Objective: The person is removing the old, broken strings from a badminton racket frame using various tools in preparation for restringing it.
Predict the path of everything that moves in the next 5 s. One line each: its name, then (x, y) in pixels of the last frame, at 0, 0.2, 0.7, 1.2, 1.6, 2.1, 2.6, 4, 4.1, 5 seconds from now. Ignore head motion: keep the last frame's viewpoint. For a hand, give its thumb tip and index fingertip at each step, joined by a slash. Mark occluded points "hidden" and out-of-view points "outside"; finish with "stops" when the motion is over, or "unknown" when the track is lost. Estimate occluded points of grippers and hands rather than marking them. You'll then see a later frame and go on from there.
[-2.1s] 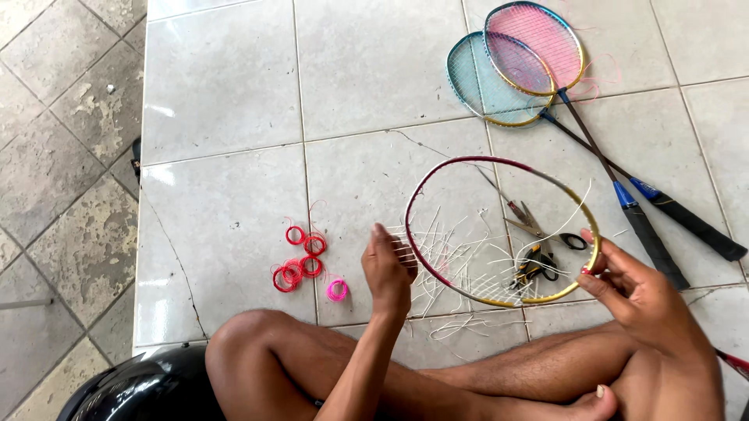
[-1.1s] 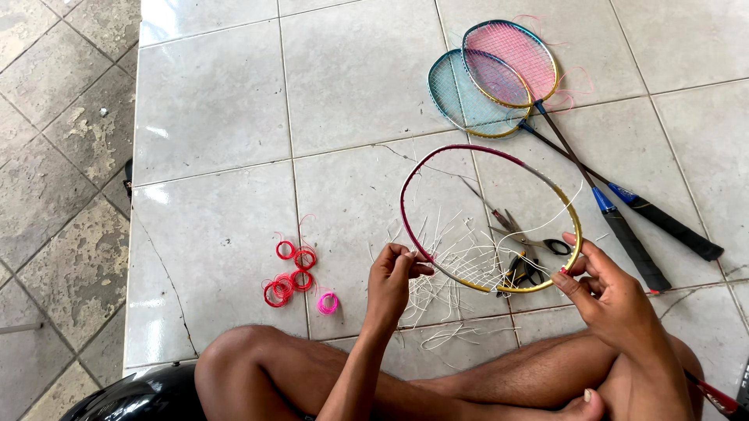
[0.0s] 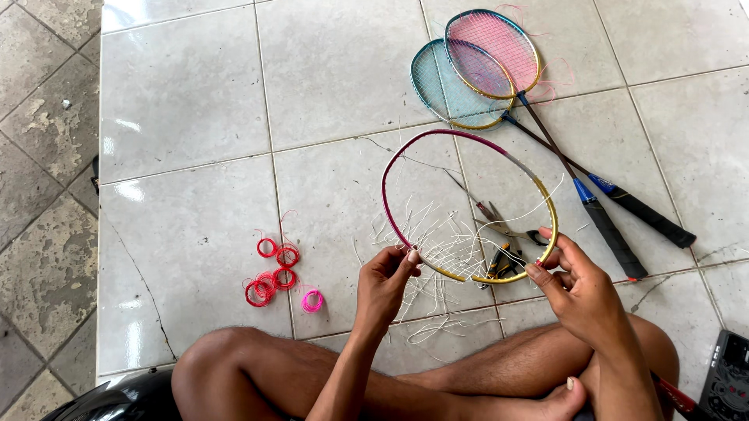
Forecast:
magenta and gold badminton racket: (469, 206) (469, 204) (457, 230) (472, 206) (457, 246) (449, 264) (453, 260) (457, 202) (453, 203) (450, 207)
left hand: (415, 253)/(419, 258) (414, 255)/(417, 257) (413, 255)/(412, 259) (421, 263)/(418, 270) (422, 265)/(421, 271) (421, 263)/(413, 273) (422, 265)/(413, 273) (450, 282)/(451, 276) (456, 287)/(456, 280) (459, 290)/(457, 299)
right hand: (531, 269)/(541, 231) (535, 270)/(546, 228) (530, 288)/(538, 253) (542, 275)/(590, 218) (530, 288)/(517, 278) (500, 308)/(508, 305) (499, 309)/(506, 294) (526, 280)/(552, 222) (525, 281)/(565, 219) (522, 283)/(550, 222)

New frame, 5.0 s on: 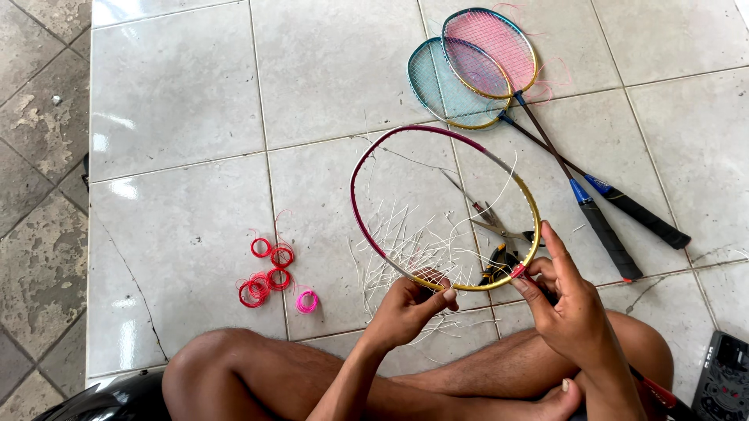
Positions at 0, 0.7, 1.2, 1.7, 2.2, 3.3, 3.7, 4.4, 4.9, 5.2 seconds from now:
magenta and gold badminton racket: (446, 207) (448, 196) (436, 193) (447, 184) (471, 175) (411, 222) (418, 215) (431, 204) (439, 198) (462, 183)
white string scrap: hidden hidden hidden hidden hidden hidden hidden (428, 283) (443, 307) (443, 276)
left hand: (454, 291)/(452, 300) (452, 283)/(454, 283) (441, 279)/(444, 288) (439, 285)/(459, 303) (445, 295)/(444, 303) (435, 270)/(439, 270) (434, 271)/(432, 282) (447, 286)/(443, 265) (451, 311)/(445, 317) (443, 291)/(454, 294)
right hand: (517, 284)/(546, 222) (505, 283)/(545, 223) (490, 279)/(527, 230) (503, 276)/(542, 234) (517, 268)/(563, 221) (479, 292)/(502, 237) (484, 290)/(511, 233) (492, 283)/(524, 226) (501, 280)/(532, 228) (514, 272)/(552, 222)

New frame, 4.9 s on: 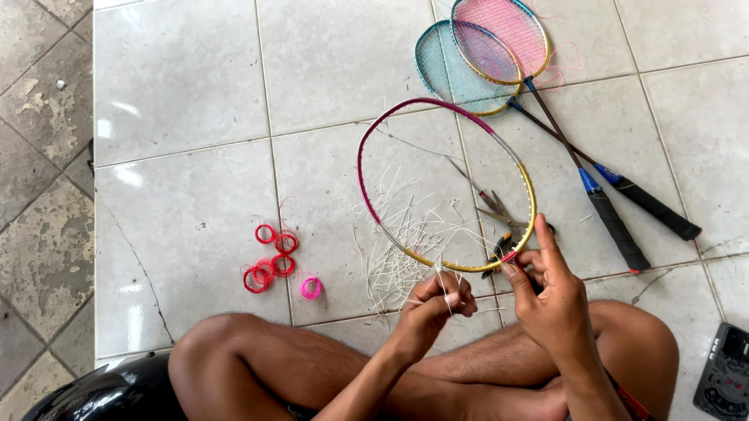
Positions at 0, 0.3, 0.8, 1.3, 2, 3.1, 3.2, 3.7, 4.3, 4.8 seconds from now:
magenta and gold badminton racket: (446, 185) (470, 170) (442, 182) (413, 202) (402, 218) (426, 211) (451, 193) (458, 184) (497, 170) (480, 178)
white string scrap: (448, 295) (448, 263) hidden hidden hidden hidden hidden hidden hidden hidden
white string scrap: hidden hidden hidden hidden hidden hidden hidden (422, 258) (399, 267) hidden
left hand: (456, 299)/(450, 305) (448, 278)/(460, 282) (452, 272)/(455, 280) (435, 261)/(443, 263) (425, 262)/(415, 283) (378, 244)/(384, 249) (399, 256)/(403, 262) (431, 263)/(430, 272) (408, 267)/(399, 257) (415, 260)/(409, 274)
right hand: (507, 269)/(540, 216) (520, 260)/(562, 210) (499, 268)/(537, 216) (482, 273)/(506, 229) (468, 274)/(491, 236) (482, 274)/(514, 222) (503, 261)/(543, 210) (515, 259)/(558, 205) (548, 252)/(598, 200) (536, 255)/(583, 201)

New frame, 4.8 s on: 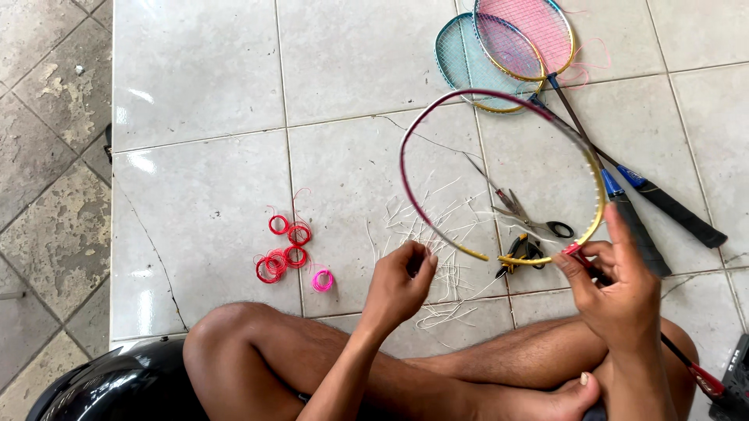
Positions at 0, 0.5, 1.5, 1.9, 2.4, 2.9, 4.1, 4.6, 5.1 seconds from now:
magenta and gold badminton racket: (502, 177) (499, 181) (493, 185) (526, 169) (436, 217) (419, 220) (464, 198) (463, 237) (506, 283)
left hand: (432, 257)/(425, 272) (432, 243)/(431, 239) (397, 224)/(404, 217) (384, 247)/(383, 255) (476, 274)/(476, 263) (460, 259)/(466, 267) (468, 272)/(464, 249) (440, 256)/(433, 255) (450, 274)/(452, 280)
right hand: (558, 258)/(610, 203) (558, 260)/(606, 203) (551, 264)/(598, 207) (576, 255)/(632, 202) (511, 288)/(533, 224) (509, 284)/(513, 234) (579, 258)/(573, 253) (589, 262)/(584, 267) (582, 273)/(573, 266)

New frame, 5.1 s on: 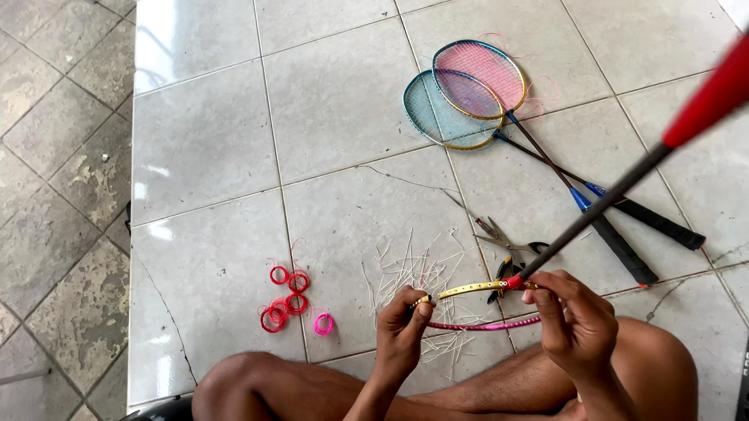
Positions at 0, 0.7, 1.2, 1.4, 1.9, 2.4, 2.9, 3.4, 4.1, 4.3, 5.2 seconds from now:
magenta and gold badminton racket: (477, 306) (488, 327) (488, 339) (487, 340) (487, 340) (472, 345) (469, 339) (469, 332) (457, 346) (457, 359) (472, 378)
left hand: (428, 303)/(432, 309) (426, 303)/(450, 287) (434, 313)/(457, 299) (433, 312)/(456, 300) (432, 306)/(453, 295) (402, 289)/(441, 293) (418, 309)/(443, 294) (429, 329)/(450, 308) (426, 295)/(423, 282) (429, 300)/(431, 280) (431, 329)/(443, 306)
right hand: (540, 288)/(531, 283) (542, 274)/(533, 263) (524, 269)/(515, 258) (523, 270)/(515, 258) (521, 272)/(511, 261) (556, 258)/(485, 262) (548, 261)/(492, 261) (525, 281)/(512, 273) (498, 285)/(489, 274) (490, 289)/(479, 276) (483, 308)/(472, 297)

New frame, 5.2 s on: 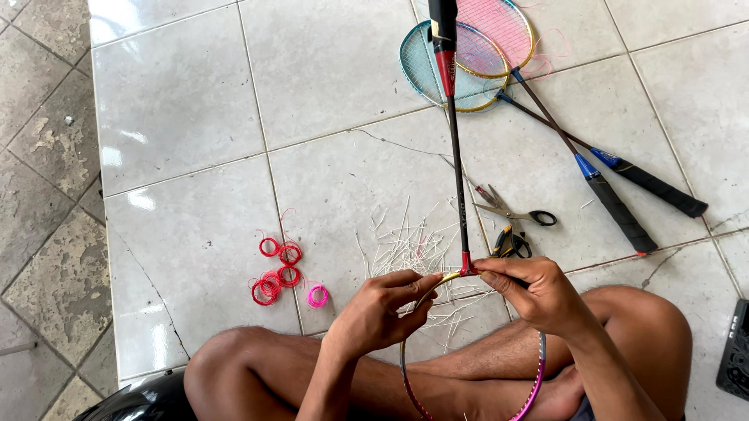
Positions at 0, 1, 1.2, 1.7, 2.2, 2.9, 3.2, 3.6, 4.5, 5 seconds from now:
magenta and gold badminton racket: (473, 349) (476, 344) (474, 346) (473, 347) (456, 313) (455, 280) (456, 251) (446, 253) (435, 249) (405, 240)
left hand: (431, 300)/(445, 277) (438, 287)/(456, 259) (434, 291)/(454, 263) (433, 294)/(454, 266) (413, 266)/(414, 256) (388, 249)/(395, 237) (373, 243)/(386, 235) (357, 237)/(379, 241) (340, 232)/(369, 243) (312, 224)/(325, 232)
right hand: (484, 277)/(472, 266) (482, 271)/(468, 261) (480, 274)/(467, 265) (479, 276)/(466, 266) (503, 239)/(491, 233) (528, 217)/(513, 223) (547, 210)/(531, 219) (536, 222)/(524, 226) (526, 227)/(518, 230) (546, 216)/(537, 213)

